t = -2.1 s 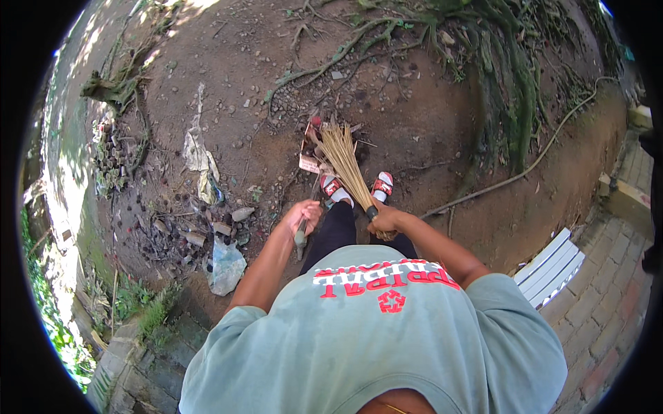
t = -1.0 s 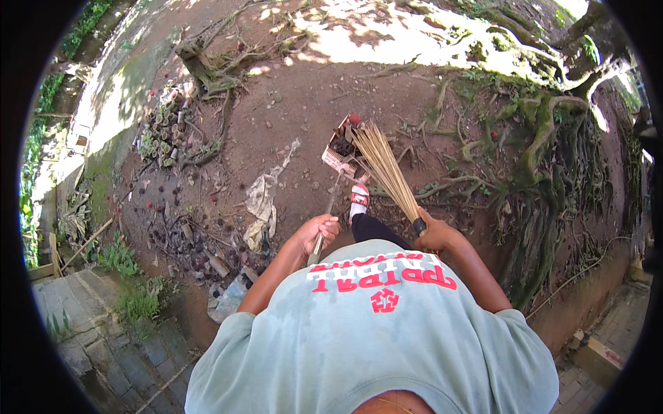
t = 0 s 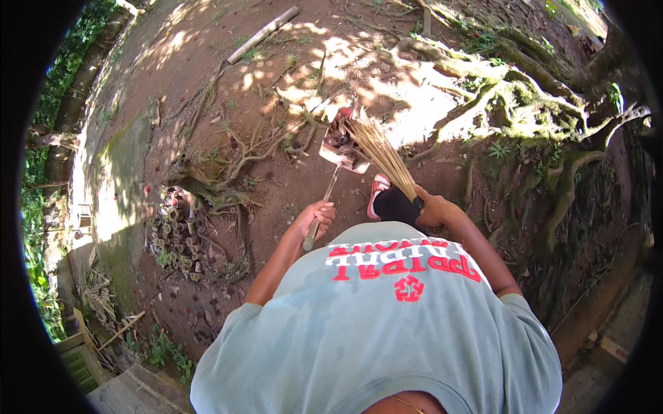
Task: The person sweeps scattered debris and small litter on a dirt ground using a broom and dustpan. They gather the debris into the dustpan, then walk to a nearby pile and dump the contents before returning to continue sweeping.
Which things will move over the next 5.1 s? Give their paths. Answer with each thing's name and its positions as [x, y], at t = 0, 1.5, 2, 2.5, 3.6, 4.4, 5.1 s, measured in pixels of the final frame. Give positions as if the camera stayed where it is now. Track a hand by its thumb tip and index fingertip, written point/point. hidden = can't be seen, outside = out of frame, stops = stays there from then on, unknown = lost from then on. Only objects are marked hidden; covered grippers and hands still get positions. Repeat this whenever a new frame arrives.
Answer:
straw stick broom: [385, 158] outside outside outside outside outside outside
long-handled orange dustpan: [344, 141] outside outside outside outside outside outside
left hand: [329, 200]/[321, 207] outside outside outside outside outside outside
right hand: [419, 223]/[420, 185] outside outside outside outside outside outside

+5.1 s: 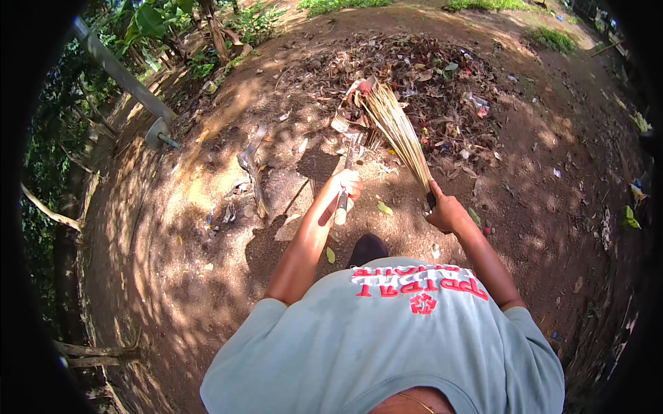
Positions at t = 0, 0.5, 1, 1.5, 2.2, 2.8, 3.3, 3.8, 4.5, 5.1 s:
straw stick broom: [402, 140] [424, 68] [423, 71] [405, 89] [389, 222] [386, 395] outside outside hidden hidden
long-handled orange dustpan: [355, 112] [371, 18] outside [346, 64] [379, 284] outside outside outside hidden hidden
left hand: [353, 171]/[349, 178] [382, 60]/[376, 60] [365, 55]/[357, 53] [361, 88]/[362, 94] [425, 288]/[434, 291] outside outside outside unknown
right hand: [433, 216]/[435, 180] [426, 99]/[431, 88] [434, 83]/[433, 88] [420, 95]/[420, 98] [395, 217]/[399, 217] [389, 391]/[391, 388] outside outside unknown

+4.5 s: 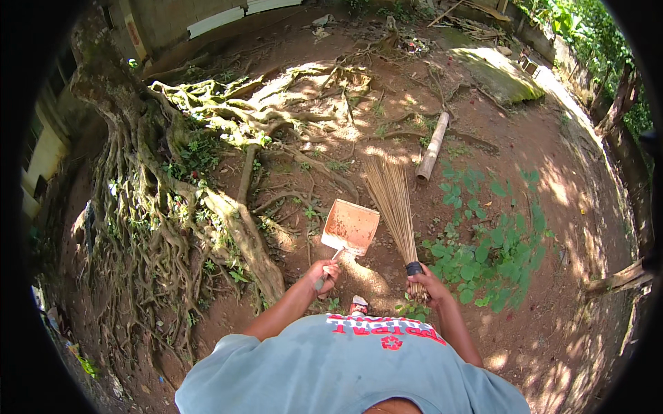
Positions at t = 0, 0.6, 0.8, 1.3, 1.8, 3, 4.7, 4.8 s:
straw stick broom: [399, 223] [376, 106] [376, 83] [353, 38] [322, 21] outside [263, 9] [264, 8]
long-handled orange dustpan: [350, 228] [326, 110] [322, 84] [320, 38] [303, 22] [285, 4] [249, 15] [248, 17]
left hand: [335, 259]/[331, 263] [321, 128]/[320, 130] [318, 97]/[316, 99] [318, 45]/[316, 46] [302, 28]/[301, 28] [283, 6]/[285, 6] [247, 15]/[247, 13] [245, 17]/[245, 16]
right hand: [411, 278]/[412, 262] [384, 120]/[391, 120] [385, 93]/[389, 97] [363, 43]/[365, 47] [329, 23]/[332, 27] outside/[312, 1] [270, 4]/[270, 7] [271, 4]/[272, 6]

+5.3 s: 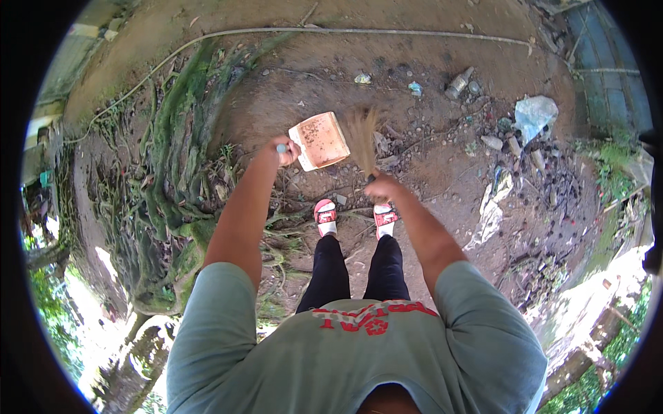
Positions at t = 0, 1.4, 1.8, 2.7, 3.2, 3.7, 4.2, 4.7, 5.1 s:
straw stick broom: [364, 148] [344, 194] [389, 173] [301, 185] [374, 196] [314, 214] [330, 207] [325, 197] [311, 169]
long-handled orange dustpan: [319, 142] [315, 142] [306, 149] [291, 157] [278, 168] stops
left hand: [294, 143]/[292, 144] [280, 155]/[275, 156] [271, 159]/[271, 162] [276, 167]/[277, 169] [236, 194]/[235, 198] [262, 190]/[264, 186] [250, 180]/[247, 182] [241, 181]/[238, 183] [256, 175]/[258, 178]
right hand: [369, 191]/[373, 169] [332, 226]/[337, 220] [369, 211]/[379, 201] [310, 231]/[321, 207] [356, 227]/[361, 222] [319, 259]/[324, 240] [341, 259]/[349, 234] [359, 259]/[362, 224] [329, 213]/[329, 188]

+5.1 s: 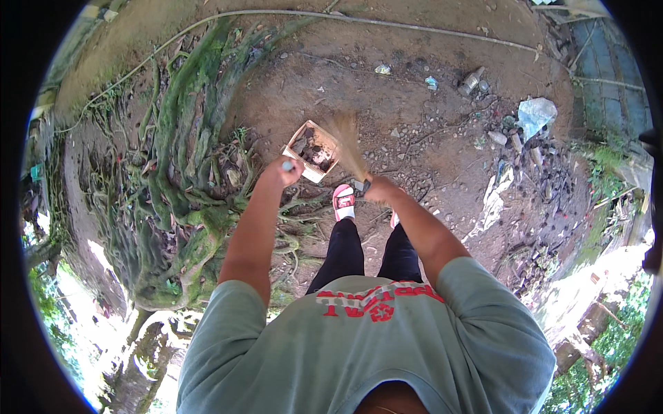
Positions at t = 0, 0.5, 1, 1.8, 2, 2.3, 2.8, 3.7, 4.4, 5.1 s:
straw stick broom: [350, 153] [400, 215] [472, 273] [500, 304] [506, 296] [513, 294] [540, 280] [531, 264] stops
long-handled orange dustpan: [313, 151] [328, 158] [462, 155] [529, 262] [526, 258] [526, 251] [532, 249] [535, 246] [534, 245] [530, 243]
left hand: [292, 157]/[294, 161] [303, 208]/[295, 211] [366, 215]/[362, 218] [511, 252]/[511, 251] [511, 253]/[511, 250] [511, 254]/[512, 252] [524, 252]/[524, 252] [531, 247]/[530, 247] [529, 246]/[528, 247] [523, 252]/[523, 253]
right hand: [370, 197]/[367, 173] [419, 272]/[430, 255] [461, 290]/[454, 292] [479, 322]/[480, 316] [482, 316]/[486, 310] [494, 314]/[494, 311] [528, 294]/[530, 290] [521, 282]/[520, 275] [529, 299]/[529, 288] [532, 296]/[534, 282]

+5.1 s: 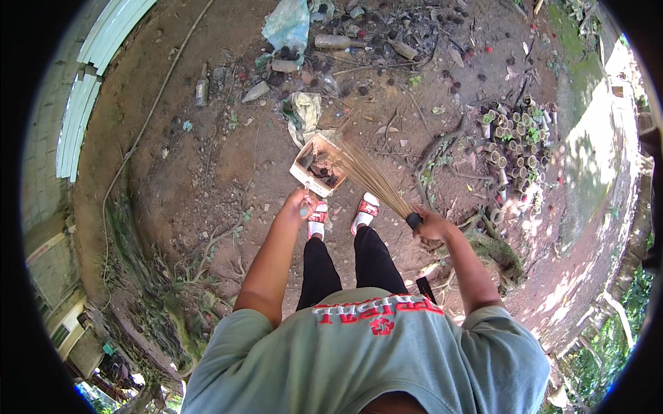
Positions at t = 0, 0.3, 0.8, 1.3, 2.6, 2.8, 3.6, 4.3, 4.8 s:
straw stick broom: [377, 181] [386, 144] [408, 162] [383, 187] [321, 220] [379, 217] [532, 109] [514, 105] [480, 102]
long-handled orange dustpan: [320, 166] [322, 167] [315, 169] [305, 175] [297, 190] [312, 187] [472, 98] [474, 79] [467, 74]
left hand: [310, 191]/[313, 190] [310, 190]/[314, 187] [280, 209]/[279, 214] [284, 199]/[281, 202] [271, 225]/[264, 226] [265, 230]/[260, 232] [444, 111]/[438, 110] [479, 99]/[477, 98] [469, 90]/[467, 88]
right hand: [417, 233]/[413, 203] [394, 197]/[402, 175] [417, 219]/[426, 193] [379, 246]/[393, 221] [348, 280]/[354, 249] [395, 295]/[406, 259] [537, 153]/[535, 140] [537, 153]/[531, 137] [497, 147]/[492, 128]

